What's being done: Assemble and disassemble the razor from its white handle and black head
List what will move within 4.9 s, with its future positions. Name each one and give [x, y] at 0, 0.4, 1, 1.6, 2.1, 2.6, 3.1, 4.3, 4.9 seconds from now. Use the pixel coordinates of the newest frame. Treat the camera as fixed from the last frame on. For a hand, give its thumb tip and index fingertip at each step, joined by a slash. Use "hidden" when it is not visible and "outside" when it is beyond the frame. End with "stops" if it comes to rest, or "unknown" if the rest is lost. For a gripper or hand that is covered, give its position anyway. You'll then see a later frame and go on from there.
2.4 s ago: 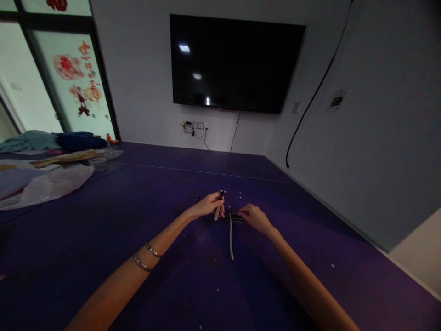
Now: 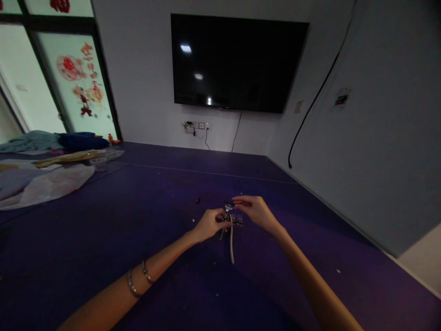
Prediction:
white and black razor handle: [225, 222] [225, 223] [225, 223] [226, 223] [226, 224] [226, 224] [226, 224] [221, 211] [225, 212]
black razor head with pale strip: [229, 204] [228, 205] [228, 204] [227, 205] [228, 205] [227, 205] [227, 204] [221, 189] [223, 198]
left hand: [233, 225]/[229, 222] [235, 224]/[230, 222] [234, 224]/[229, 221] [236, 225]/[231, 224] [236, 223]/[231, 224] [236, 221]/[230, 224] [237, 220]/[230, 223] [225, 199]/[231, 204] unknown
right hand: [236, 205]/[231, 200] [236, 206]/[230, 201] [235, 207]/[229, 202] [236, 207]/[240, 209] [238, 207]/[241, 210] [238, 207]/[241, 210] [238, 207]/[239, 210] [222, 217]/[224, 226] [223, 217]/[230, 227]

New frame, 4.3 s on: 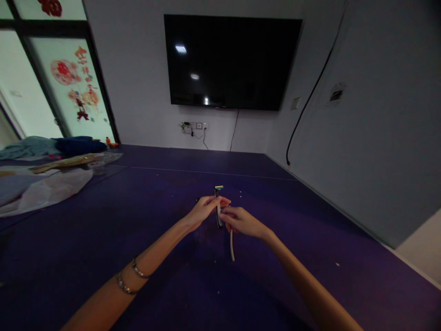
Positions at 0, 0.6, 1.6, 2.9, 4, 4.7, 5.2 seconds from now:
white and black razor handle: [219, 210] [224, 211] [222, 230] stops
black razor head with pale strip: [219, 188] [222, 197] [220, 215] stops
black razor head: [197, 199] [197, 199] [197, 199] [197, 198] [230, 196] [234, 199] [235, 199]
right hand: [220, 216]/[223, 224] [222, 215]/[229, 226] [222, 228]/[227, 232] [239, 223]/[236, 210] [234, 202]/[233, 202] [237, 202]/[235, 201] [239, 201]/[237, 200]

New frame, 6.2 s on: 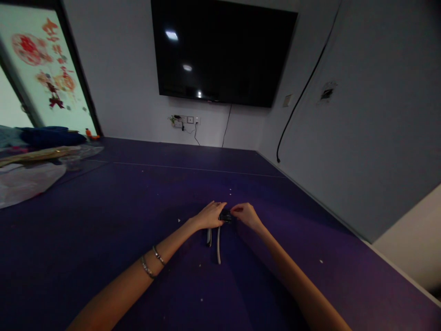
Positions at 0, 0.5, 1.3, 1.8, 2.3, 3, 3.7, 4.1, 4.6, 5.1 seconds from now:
white and black razor handle: [209, 235] [209, 235] [209, 235] [209, 235] [208, 231] [220, 218] [276, 232] [278, 235] [282, 239] [282, 239]
black razor head with pale strip: [209, 214] [209, 214] [209, 214] [209, 214] [208, 214] [220, 198] [266, 211] [265, 214] stops
long curved white handle: [218, 241] [218, 241] [218, 241] [218, 241] [218, 241] [218, 241] [219, 236] [219, 237] [219, 237] [239, 236]
left hand: [224, 222]/[228, 204] [224, 222]/[228, 208] [225, 222]/[228, 215] [211, 228]/[206, 229] [214, 236]/[208, 236] [224, 226]/[219, 227] [224, 236]/[214, 238] [221, 234]/[217, 237] [219, 233]/[216, 237] [237, 234]/[233, 231]
right hand: [233, 212]/[230, 213] [231, 214]/[227, 215] [232, 216]/[225, 217] [235, 209]/[230, 210] [232, 211]/[227, 212] [219, 214]/[219, 211] [273, 224]/[271, 226] [273, 225]/[273, 226] [266, 219]/[262, 219] [233, 215]/[235, 205]

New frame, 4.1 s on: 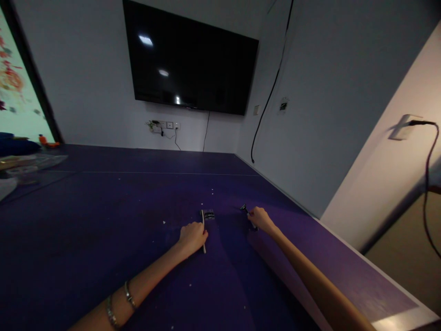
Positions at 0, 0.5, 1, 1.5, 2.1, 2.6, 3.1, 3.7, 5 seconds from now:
clear razor cartridge tray: [209, 215] [209, 215] [209, 215] [210, 215] [211, 216] [209, 215] [220, 219] [237, 220] [268, 216]
long curved white handle: [203, 231] [203, 230] [219, 222] [253, 214] [259, 220] [259, 219] [259, 223] stops
left hand: [205, 230]/[201, 234] [203, 230]/[200, 234] [219, 227]/[215, 225] [223, 219]/[218, 221] [211, 220]/[213, 208] [207, 219]/[210, 209] [217, 225]/[220, 206] [228, 230]/[229, 208] [203, 226]/[203, 214]
right hand: [250, 217]/[250, 218] [243, 212]/[240, 212] [215, 211]/[216, 203] [249, 207]/[247, 208] [256, 214]/[256, 215] [256, 214]/[256, 215] [243, 214]/[241, 208] [240, 229]/[235, 214] [270, 220]/[263, 207]

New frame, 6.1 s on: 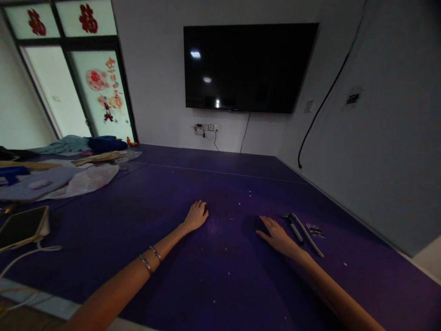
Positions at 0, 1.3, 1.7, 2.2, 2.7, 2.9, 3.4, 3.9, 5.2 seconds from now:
white and black razor handle: [296, 231] [296, 231] [296, 231] [294, 227] [292, 226] [280, 219] [261, 216] [227, 209] [222, 213]
black razor head with pale strip: [287, 217] [287, 217] [287, 217] [287, 216] [283, 213] [271, 205] [253, 205] [226, 198] [223, 203]
left hand: [207, 211]/[206, 204] [206, 212]/[206, 206] [206, 212]/[207, 206] [206, 211]/[206, 206] [241, 212]/[244, 213] [259, 216]/[260, 220] [264, 212]/[258, 223] [230, 207]/[224, 213] [224, 212]/[220, 214]
right hand: [257, 232]/[258, 218] [265, 227]/[262, 221] [302, 227]/[299, 226] [299, 236]/[295, 237] [295, 233]/[291, 234] [284, 226]/[280, 228] [266, 225]/[260, 222] [285, 226]/[281, 225] [304, 235]/[308, 243]

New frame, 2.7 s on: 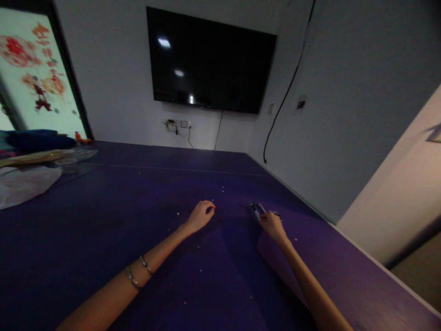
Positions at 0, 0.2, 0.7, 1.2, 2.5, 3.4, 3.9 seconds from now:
white and black razor handle: [258, 215] [247, 211] [231, 210] [200, 208] [195, 213] stops
black razor head with pale strip: [252, 205] [241, 199] [225, 200] [199, 197] [196, 202] stops
long curved white handle: [265, 211] [265, 211] [265, 211] [265, 211] [266, 218] [209, 216] [209, 214]
left hand: [213, 209]/[217, 209] [230, 211]/[232, 214] [235, 206]/[230, 217] [203, 205]/[198, 212] [198, 211]/[193, 214] stops
right hand: [261, 221]/[258, 222] [251, 217]/[248, 219] [236, 218]/[231, 216] [252, 216]/[249, 216] [268, 221]/[271, 228] [209, 217]/[212, 220] [208, 215]/[211, 218]

